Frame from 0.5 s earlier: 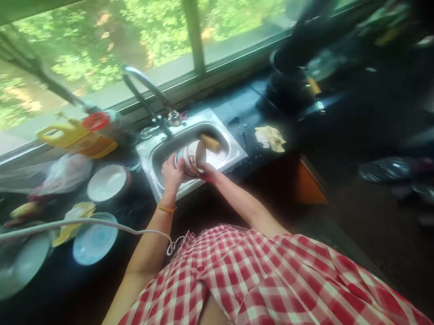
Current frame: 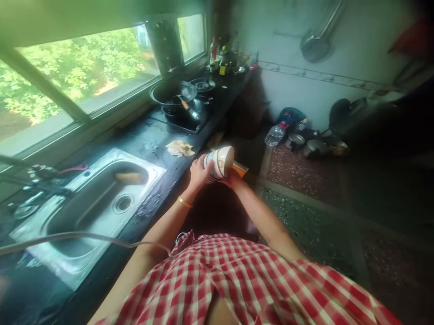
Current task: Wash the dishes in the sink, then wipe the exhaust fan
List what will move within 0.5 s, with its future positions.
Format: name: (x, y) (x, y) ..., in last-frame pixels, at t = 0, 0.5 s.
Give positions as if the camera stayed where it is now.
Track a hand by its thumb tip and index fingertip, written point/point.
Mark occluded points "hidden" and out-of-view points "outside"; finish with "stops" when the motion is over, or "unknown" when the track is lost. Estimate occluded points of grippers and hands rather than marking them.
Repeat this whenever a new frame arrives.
stack of white patterned bowls: (220, 162) (248, 171)
left hand: (210, 161)/(206, 156) (237, 165)/(237, 162)
right hand: (219, 165)/(215, 163) (244, 172)/(241, 169)

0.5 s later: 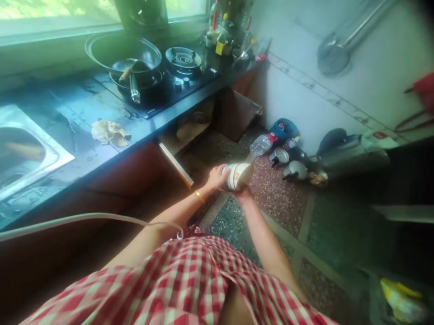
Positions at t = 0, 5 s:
left hand: (229, 169)/(229, 166) (178, 170)/(178, 170)

